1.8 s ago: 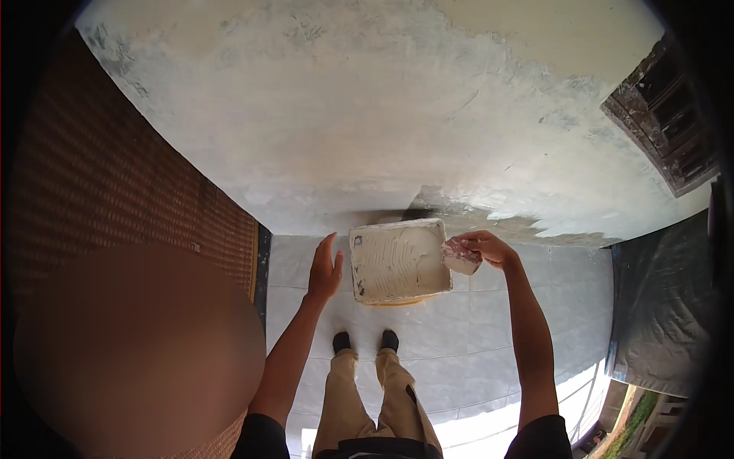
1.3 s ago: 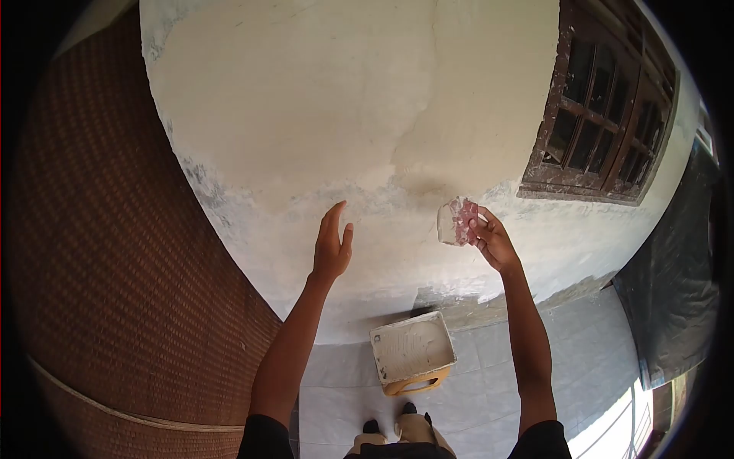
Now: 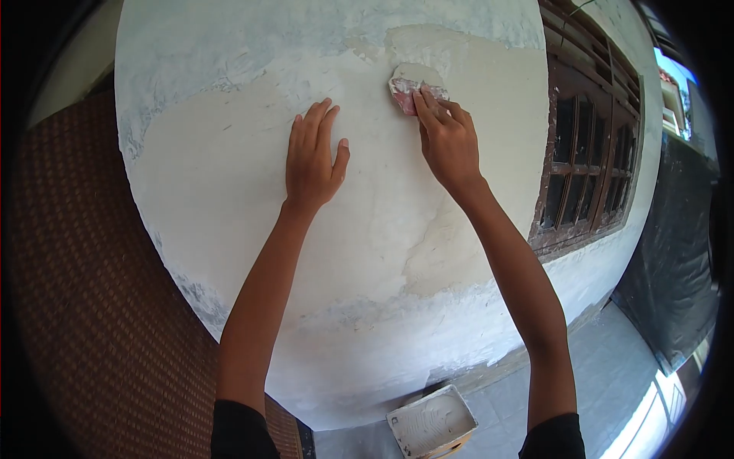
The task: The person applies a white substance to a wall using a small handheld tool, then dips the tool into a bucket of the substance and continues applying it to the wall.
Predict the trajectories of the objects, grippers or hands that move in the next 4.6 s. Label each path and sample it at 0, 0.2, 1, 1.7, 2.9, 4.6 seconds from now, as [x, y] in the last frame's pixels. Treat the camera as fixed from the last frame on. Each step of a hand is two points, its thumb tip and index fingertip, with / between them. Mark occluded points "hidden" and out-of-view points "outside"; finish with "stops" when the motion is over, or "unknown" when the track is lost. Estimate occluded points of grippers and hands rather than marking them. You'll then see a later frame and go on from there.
maroon plaster-coated scraper: [415, 90] [413, 91] [409, 96] [412, 141] [439, 76] [441, 71]
left hand: [340, 141]/[336, 106] [342, 142]/[336, 108] [344, 141]/[337, 108] [343, 141]/[338, 108] [348, 127]/[341, 95] [347, 128]/[341, 94]
right hand: [427, 119]/[418, 95] [428, 119]/[416, 99] [430, 123]/[413, 107] [430, 170]/[419, 159] [440, 72]/[455, 64] [444, 66]/[455, 61]

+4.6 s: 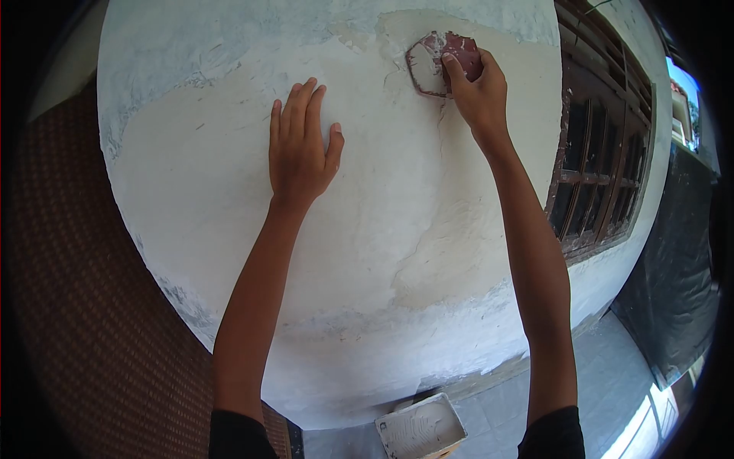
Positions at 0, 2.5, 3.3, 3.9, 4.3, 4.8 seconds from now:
maroon plaster-coated scraper: [442, 63] [454, 62] [425, 65] [513, 58] [507, 60] [509, 63]
right hand: [445, 57]/[459, 52] [460, 56]/[473, 53] [435, 58]/[450, 52] [508, 51]/[514, 55] stops

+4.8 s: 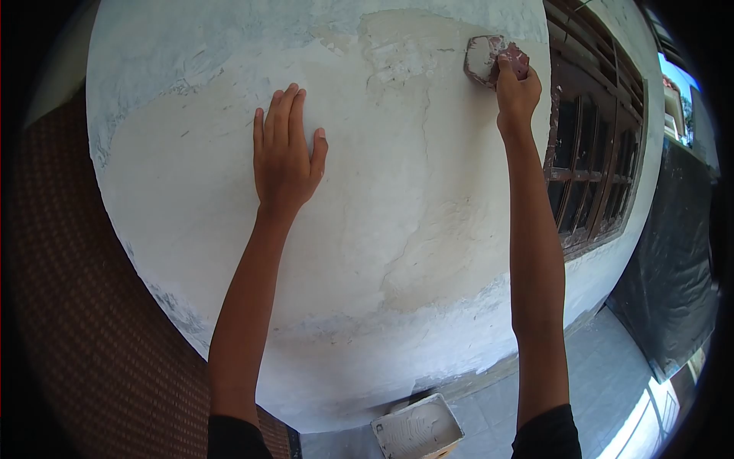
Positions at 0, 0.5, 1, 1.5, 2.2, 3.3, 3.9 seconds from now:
maroon plaster-coated scraper: [495, 61] [492, 60] [493, 61] [498, 67] [494, 65] [468, 65] [469, 54]
right hand: [494, 54]/[499, 58] [492, 51]/[497, 57] [495, 54]/[504, 59] [502, 60]/[510, 64] [505, 63]/[514, 63] [464, 65]/[475, 56] [482, 53]/[492, 53]

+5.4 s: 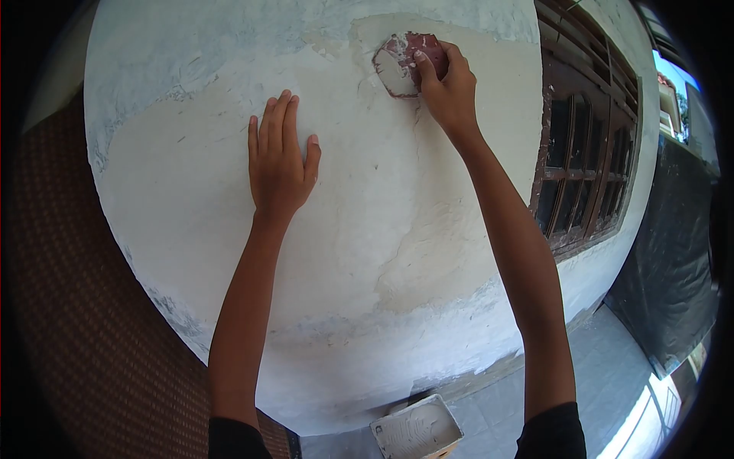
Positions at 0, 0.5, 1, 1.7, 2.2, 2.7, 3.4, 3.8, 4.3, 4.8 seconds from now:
maroon plaster-coated scraper: [408, 63] [447, 49] [458, 51] [437, 61] [436, 65] [448, 60] [490, 64] [410, 58] [413, 57] [406, 54]
right hand: [436, 51]/[447, 44] [449, 47]/[460, 43] [461, 47]/[469, 45] [456, 52]/[466, 45] [460, 57]/[471, 50] [472, 58]/[482, 53] [499, 58]/[510, 57] [425, 48]/[431, 38] [426, 46]/[438, 38] [413, 48]/[424, 38]

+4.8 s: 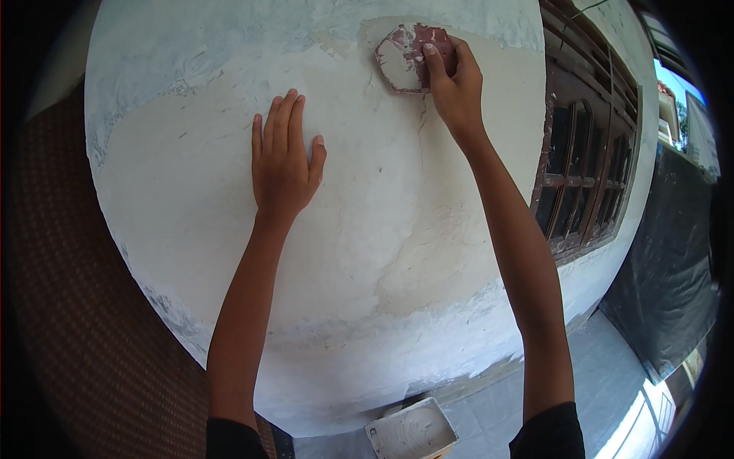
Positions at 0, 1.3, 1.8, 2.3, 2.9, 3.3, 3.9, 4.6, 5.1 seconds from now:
maroon plaster-coated scraper: [414, 57] [451, 64] [473, 61] [478, 61] [463, 61] [488, 60] [480, 51] [499, 43] [470, 51]
right hand: [422, 52]/[432, 42] [476, 55]/[483, 52] [486, 59]/[490, 56] [490, 60]/[495, 58] [491, 56]/[497, 53] [500, 55]/[506, 54] [498, 45]/[502, 41] [506, 38]/[512, 36] [487, 43]/[491, 40]

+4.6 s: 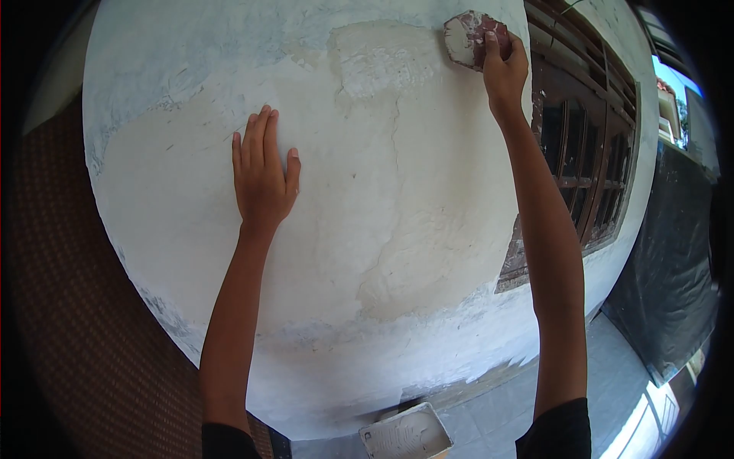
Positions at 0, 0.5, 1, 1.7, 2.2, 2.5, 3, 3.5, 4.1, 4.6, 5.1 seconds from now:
maroon plaster-coated scraper: [476, 40] [446, 50] [475, 55] [465, 57] [426, 63] [416, 54] [435, 51] [493, 92] [513, 179] [450, 329] [424, 431]
left hand: [286, 152]/[275, 112] [287, 151]/[275, 112] [286, 152]/[275, 112] [287, 152]/[275, 112] [301, 158]/[285, 117] [307, 159]/[289, 118] [313, 161]/[296, 121] [330, 164]/[311, 123] [348, 235]/[338, 201] [319, 380]/[308, 360] outside
right hand: [482, 34]/[490, 32] [462, 41]/[468, 38] [484, 46]/[489, 48] [478, 56]/[484, 52] [445, 52]/[452, 46] [432, 47]/[437, 42] [450, 45]/[455, 45] [507, 86]/[510, 85] [525, 172]/[524, 169] [459, 323]/[459, 317] [429, 425]/[428, 421]

